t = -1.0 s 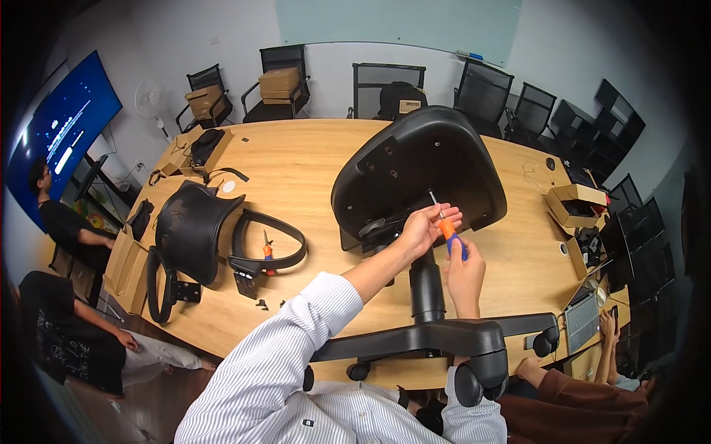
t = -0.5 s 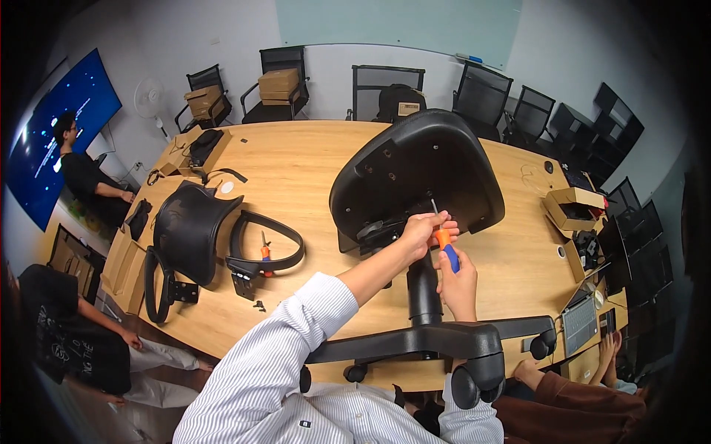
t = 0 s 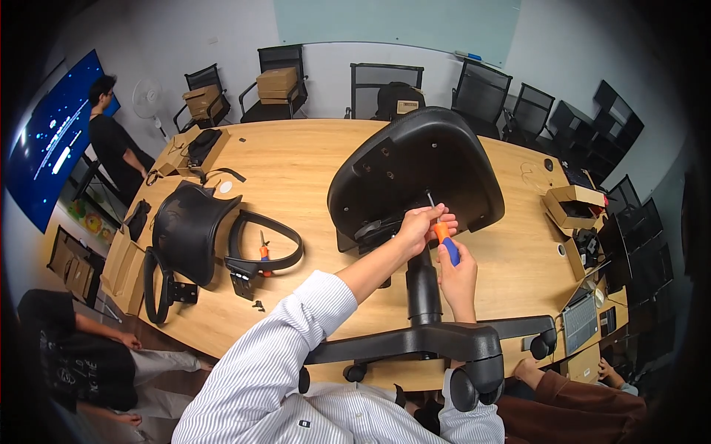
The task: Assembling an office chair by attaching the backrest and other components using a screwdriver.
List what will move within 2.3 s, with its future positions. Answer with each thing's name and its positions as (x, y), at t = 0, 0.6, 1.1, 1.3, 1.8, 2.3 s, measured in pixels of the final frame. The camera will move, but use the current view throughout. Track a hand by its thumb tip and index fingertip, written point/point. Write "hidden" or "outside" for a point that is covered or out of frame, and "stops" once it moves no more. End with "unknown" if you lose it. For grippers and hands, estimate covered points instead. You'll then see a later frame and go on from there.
orange and blue screwdriver: (442, 232) (444, 232) (448, 226) (447, 226) (454, 236) (487, 255)
left hand: (441, 203)/(446, 210) (438, 204)/(444, 212) (430, 185)/(434, 193) (429, 185)/(436, 192) (434, 192)/(444, 195) (281, 252)/(285, 248)
right hand: (441, 245)/(446, 241) (453, 243)/(453, 243) (449, 241)/(461, 229) (457, 237)/(464, 230) (458, 258)/(467, 241) (490, 265)/(485, 262)

